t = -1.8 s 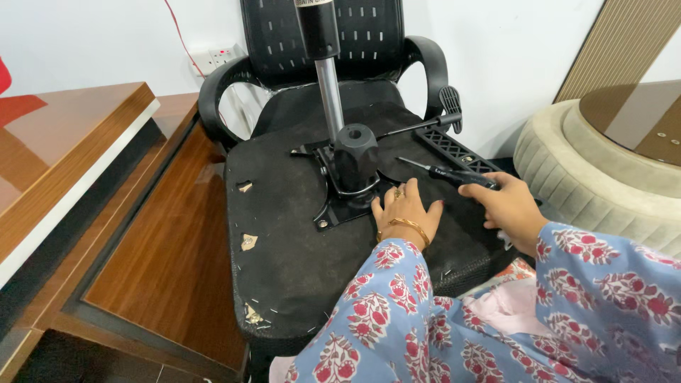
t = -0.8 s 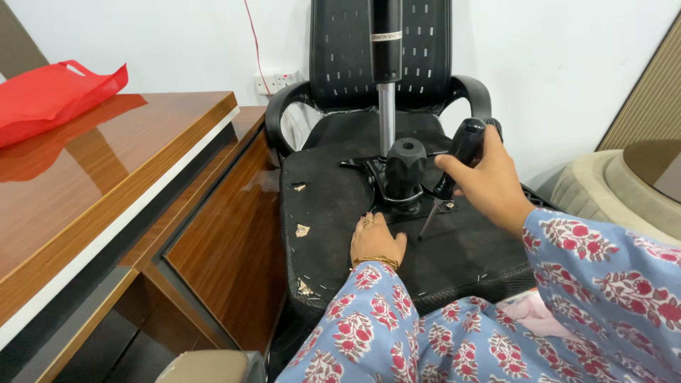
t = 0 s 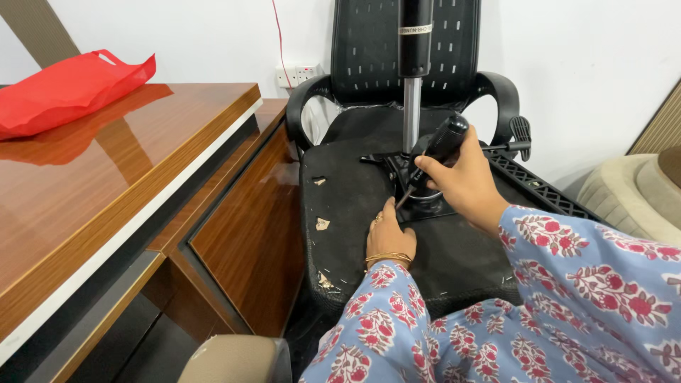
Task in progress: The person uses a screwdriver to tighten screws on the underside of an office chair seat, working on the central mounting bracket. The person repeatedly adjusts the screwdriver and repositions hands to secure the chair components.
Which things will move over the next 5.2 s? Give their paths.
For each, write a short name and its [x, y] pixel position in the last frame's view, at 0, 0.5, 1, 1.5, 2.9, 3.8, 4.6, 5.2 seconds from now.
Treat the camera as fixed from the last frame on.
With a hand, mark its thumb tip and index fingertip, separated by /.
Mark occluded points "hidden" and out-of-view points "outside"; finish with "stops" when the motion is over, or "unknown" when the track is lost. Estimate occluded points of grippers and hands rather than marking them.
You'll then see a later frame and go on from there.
black-handled screwdriver: [429, 162] [426, 164] [423, 168] [432, 170] [456, 179] [445, 171] [418, 166] [407, 164]
right hand: [420, 159]/[442, 138] [417, 162]/[443, 141] [415, 171]/[439, 140] [425, 171]/[446, 144] [463, 165]/[495, 142] [447, 160]/[480, 129] [414, 165]/[430, 124] [410, 152]/[412, 125]

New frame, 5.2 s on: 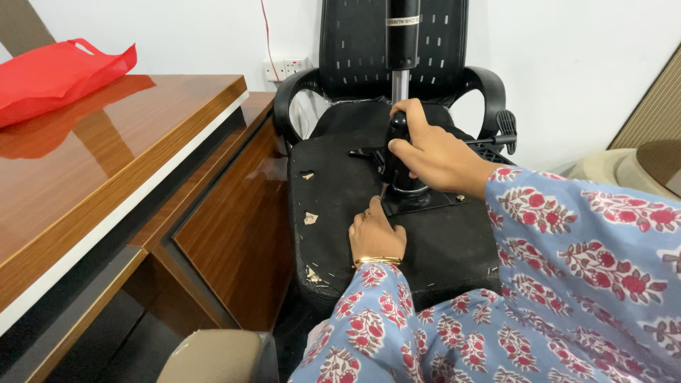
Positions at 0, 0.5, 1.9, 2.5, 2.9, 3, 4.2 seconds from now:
black-handled screwdriver: [393, 155] [399, 153] [403, 158] [405, 155] [422, 167] [425, 167] [469, 218]
left hand: [393, 227]/[374, 198] [395, 229]/[374, 200] [395, 228]/[376, 199] [395, 229]/[376, 200] [393, 229]/[375, 201] [394, 229]/[375, 201] [398, 230]/[382, 212]
right hand: [396, 143]/[398, 116] [397, 138]/[420, 120] [394, 142]/[418, 130] [412, 134]/[407, 109] [422, 152]/[443, 140] [424, 154]/[449, 136] [511, 202]/[505, 207]

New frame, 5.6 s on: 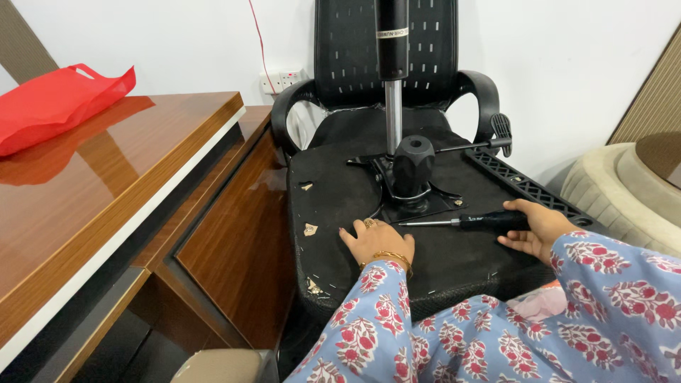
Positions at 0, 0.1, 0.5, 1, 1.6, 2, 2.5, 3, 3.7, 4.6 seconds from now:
black-handled screwdriver: [470, 221] [471, 221] [470, 223] [462, 197] [431, 179] [422, 174] [400, 169] stops
right hand: [510, 205]/[507, 211] [510, 205]/[507, 210] [507, 207]/[509, 213] [490, 169]/[491, 179] [444, 147]/[456, 148] [433, 143]/[450, 137] [398, 150]/[417, 129] [399, 146]/[420, 127] [400, 147]/[422, 128] [393, 150]/[415, 130]

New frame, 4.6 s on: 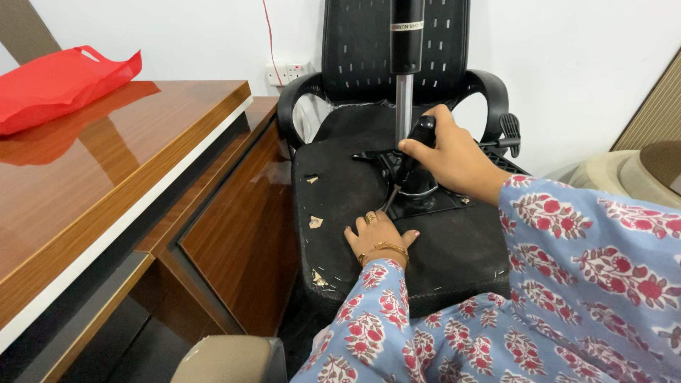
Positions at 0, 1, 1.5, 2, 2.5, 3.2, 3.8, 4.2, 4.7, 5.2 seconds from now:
black-handled screwdriver: [409, 162] [393, 158] [405, 157] [412, 159] [413, 158] [414, 160] [414, 160] [419, 163] [461, 202] [464, 218]
left hand: [417, 234]/[376, 215] [409, 217]/[380, 200] [410, 227]/[380, 205] [409, 232]/[381, 205] [410, 232]/[381, 199] [411, 232]/[380, 199] [410, 232]/[380, 202] [411, 233]/[380, 203] [409, 232]/[380, 204] [406, 230]/[390, 217]
right hand: [404, 145]/[426, 126] [390, 147]/[397, 115] [410, 136]/[414, 107] [407, 141]/[431, 119] [418, 143]/[426, 122] [415, 144]/[436, 127] [424, 147]/[437, 119] [424, 146]/[445, 127] [501, 174]/[503, 184] [508, 198]/[501, 212]

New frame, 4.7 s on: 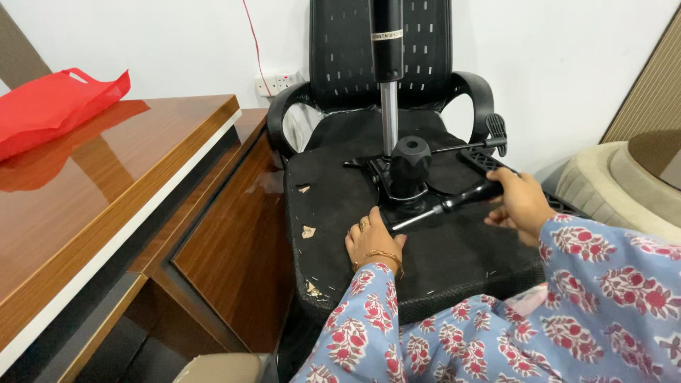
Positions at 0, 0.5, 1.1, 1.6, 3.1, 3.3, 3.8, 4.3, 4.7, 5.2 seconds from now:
black-handled screwdriver: [453, 203] [458, 219] [459, 220] [458, 221] [458, 220] [457, 219] [456, 219] [462, 210] [520, 182] [554, 161]
left hand: [404, 236]/[374, 209] [400, 235]/[384, 222] [403, 235]/[389, 220] [399, 235]/[380, 216] [405, 236]/[379, 219] [405, 234]/[374, 216] [404, 235]/[377, 222] [419, 232]/[406, 221] [476, 214]/[468, 213] [498, 217]/[486, 206]
right hand: [491, 173]/[494, 183] [500, 197]/[494, 211] [501, 199]/[496, 211] [500, 200]/[492, 215] [500, 197]/[496, 212] [500, 198]/[498, 211] [494, 192]/[494, 210] [497, 184]/[505, 194] [514, 178]/[538, 165] [548, 149]/[583, 135]

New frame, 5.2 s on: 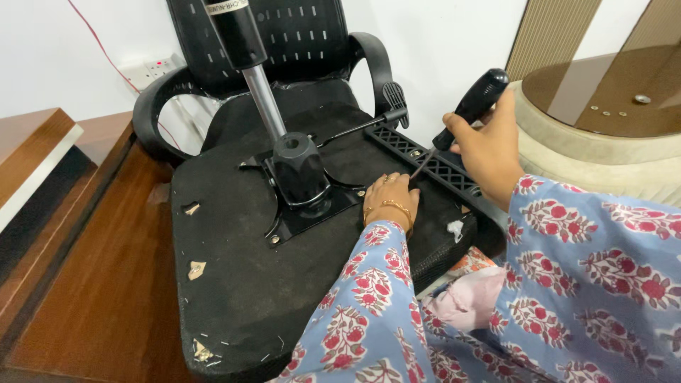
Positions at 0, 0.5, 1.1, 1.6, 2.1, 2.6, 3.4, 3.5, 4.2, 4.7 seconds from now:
black-handled screwdriver: [453, 129] [434, 130] [421, 130] [395, 128] [357, 138] [373, 129] [372, 125] [370, 122] [372, 130] [361, 124]
left hand: [416, 190]/[405, 180] [385, 190]/[386, 186] [372, 195]/[365, 175] [370, 197]/[363, 176] [382, 195]/[370, 184] [368, 190]/[373, 188] [375, 182]/[380, 183] [375, 181]/[380, 181] [375, 192]/[378, 186] [373, 189]/[377, 180]
right hand: [446, 117]/[477, 96] [429, 115]/[455, 101] [421, 109]/[444, 94] [388, 122]/[414, 103] [349, 141]/[355, 90] [359, 122]/[380, 93] [360, 117]/[377, 83] [355, 108]/[373, 88] [359, 111]/[372, 78] [363, 106]/[356, 83]

